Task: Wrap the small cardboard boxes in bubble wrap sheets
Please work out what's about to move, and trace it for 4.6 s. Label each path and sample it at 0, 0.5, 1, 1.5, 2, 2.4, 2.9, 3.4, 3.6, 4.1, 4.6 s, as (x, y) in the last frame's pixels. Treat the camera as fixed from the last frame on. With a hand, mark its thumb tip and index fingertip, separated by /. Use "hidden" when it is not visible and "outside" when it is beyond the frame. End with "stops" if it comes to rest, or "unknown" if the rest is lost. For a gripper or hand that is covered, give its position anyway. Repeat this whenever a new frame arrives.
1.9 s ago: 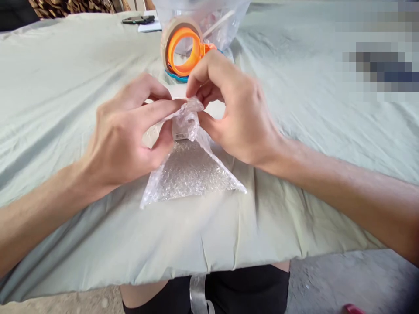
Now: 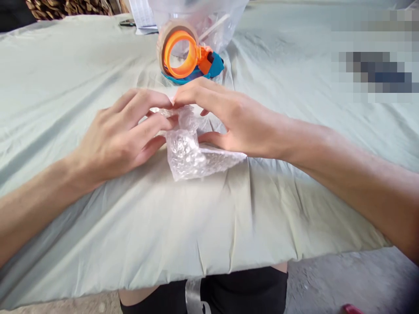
clear bubble wrap sheet: (189, 147) (185, 145) (191, 132) (177, 113) (174, 111) (174, 106) (170, 121) (177, 123) (177, 123) (177, 123) (184, 126)
left hand: (161, 137)/(168, 128) (163, 127)/(168, 126) (167, 129)/(167, 128) (180, 132)/(173, 114) (185, 132)/(159, 92) (188, 125)/(167, 91) (174, 127)/(152, 65) (164, 111)/(169, 104) (160, 117)/(173, 115) (173, 141)/(174, 72) (179, 159)/(185, 81)
right hand: (199, 141)/(169, 121) (181, 152)/(169, 122) (179, 120)/(175, 123) (175, 129)/(193, 128) (165, 102)/(203, 125) (174, 114)/(180, 90) (175, 116)/(158, 106) (173, 135)/(166, 113) (176, 136)/(158, 104) (173, 137)/(162, 108) (176, 141)/(160, 123)

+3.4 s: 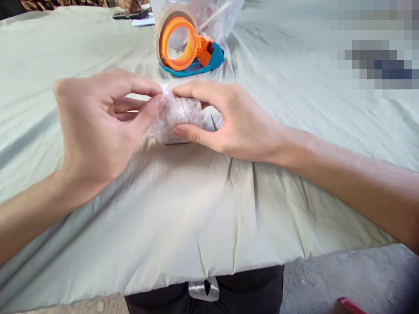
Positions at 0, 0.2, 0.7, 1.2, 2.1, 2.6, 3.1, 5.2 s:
clear bubble wrap sheet: (175, 115) (176, 115) (175, 115) (183, 118) (181, 108) (175, 116) (174, 119) hidden
left hand: (162, 101)/(167, 94) (157, 107)/(172, 106) (171, 135)/(172, 56) (178, 154)/(185, 66) (177, 148)/(181, 76) (175, 147)/(174, 72) unknown
right hand: (172, 128)/(163, 105) (174, 129)/(155, 94) (172, 130)/(159, 99) (175, 134)/(158, 115) (158, 115)/(144, 59) (169, 143)/(151, 81) (171, 145)/(153, 80) (157, 219)/(165, 188)

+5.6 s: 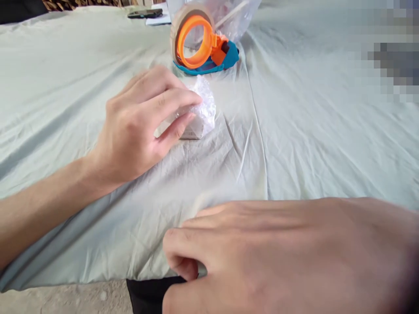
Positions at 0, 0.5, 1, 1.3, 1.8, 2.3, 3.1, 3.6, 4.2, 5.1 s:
clear bubble wrap sheet: (198, 109) (198, 107) (197, 105) (197, 107) (200, 102) (204, 100) (207, 105) (202, 108) (199, 108) (188, 113)
strip of clear tape: (208, 283) (205, 271) (221, 70) (210, 63) (206, 87) (207, 83) (216, 91) (218, 102) (217, 102) (203, 104)
left hand: (187, 112)/(199, 103) (186, 112)/(200, 105) (180, 108)/(195, 105) (177, 106)/(192, 105) (181, 116)/(191, 106) (179, 116)/(209, 106) (178, 115)/(206, 112) (180, 115)/(204, 112) (175, 114)/(199, 112) (174, 115)/(197, 112)
right hand: outside (191, 258)/(198, 274) (197, 76)/(206, 32) (198, 63)/(209, 29) (201, 74)/(212, 55) (201, 67)/(217, 42) (208, 83)/(218, 72) (205, 102)/(215, 95) (206, 116)/(211, 98) (200, 117)/(209, 97)

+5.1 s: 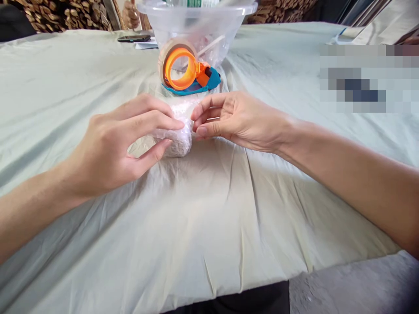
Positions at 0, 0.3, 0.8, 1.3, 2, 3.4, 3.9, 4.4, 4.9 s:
clear bubble wrap sheet: (177, 135) (179, 134) (178, 133) (178, 132) (176, 131) (172, 133) (169, 126) (174, 126) (177, 128)
left hand: (164, 137)/(185, 134) (164, 136)/(183, 134) (164, 138)/(184, 137) (163, 139)/(181, 136) (171, 141)/(179, 133) (156, 134)/(170, 96) (153, 125)/(160, 133) (157, 125)/(168, 127) (165, 131)/(152, 129)
right hand: (188, 138)/(196, 120) (181, 108)/(197, 129) (183, 146)/(197, 133) (177, 148)/(196, 132) (171, 147)/(195, 134) (177, 120)/(178, 134) (186, 127)/(187, 122) (185, 129)/(189, 116) (190, 125)/(188, 122)

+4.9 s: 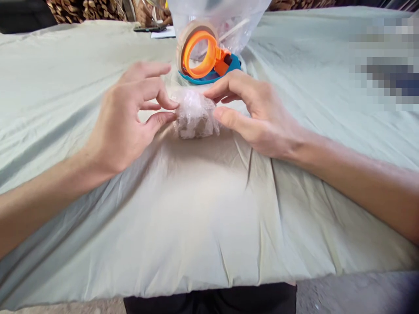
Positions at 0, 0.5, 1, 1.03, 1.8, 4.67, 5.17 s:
clear bubble wrap sheet: (196, 114) (190, 116) (185, 117) (186, 117) (211, 110) (202, 113) (201, 114)
small brown cardboard box: (196, 123) (193, 123) (188, 122) (189, 122) (205, 122) (196, 126) (197, 127)
left hand: (183, 116)/(171, 114) (187, 103)/(185, 98) (197, 136)/(201, 98) (198, 136)/(201, 99) (191, 134)/(207, 107) (185, 136)/(194, 106) (186, 137)/(193, 105)
right hand: (210, 111)/(209, 108) (185, 128)/(177, 115) (192, 113)/(189, 133) (195, 109)/(189, 128) (247, 48)/(247, 65) unknown

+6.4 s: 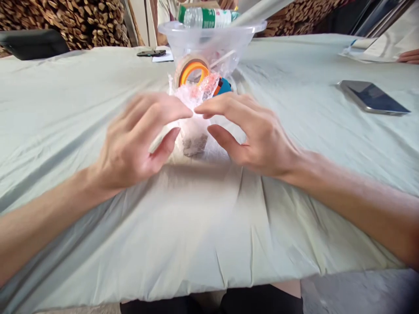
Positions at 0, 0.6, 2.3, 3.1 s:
clear bubble wrap sheet: (193, 120) (193, 125) (178, 159) (186, 153)
small brown cardboard box: (193, 140) (193, 140) (194, 137) (201, 127)
left hand: (178, 129)/(189, 114) (173, 125)/(189, 101) (170, 131)/(151, 155) (189, 157)/(186, 127)
right hand: (212, 125)/(188, 118) (202, 139)/(186, 100) (205, 148)/(184, 123) (205, 144)/(192, 108)

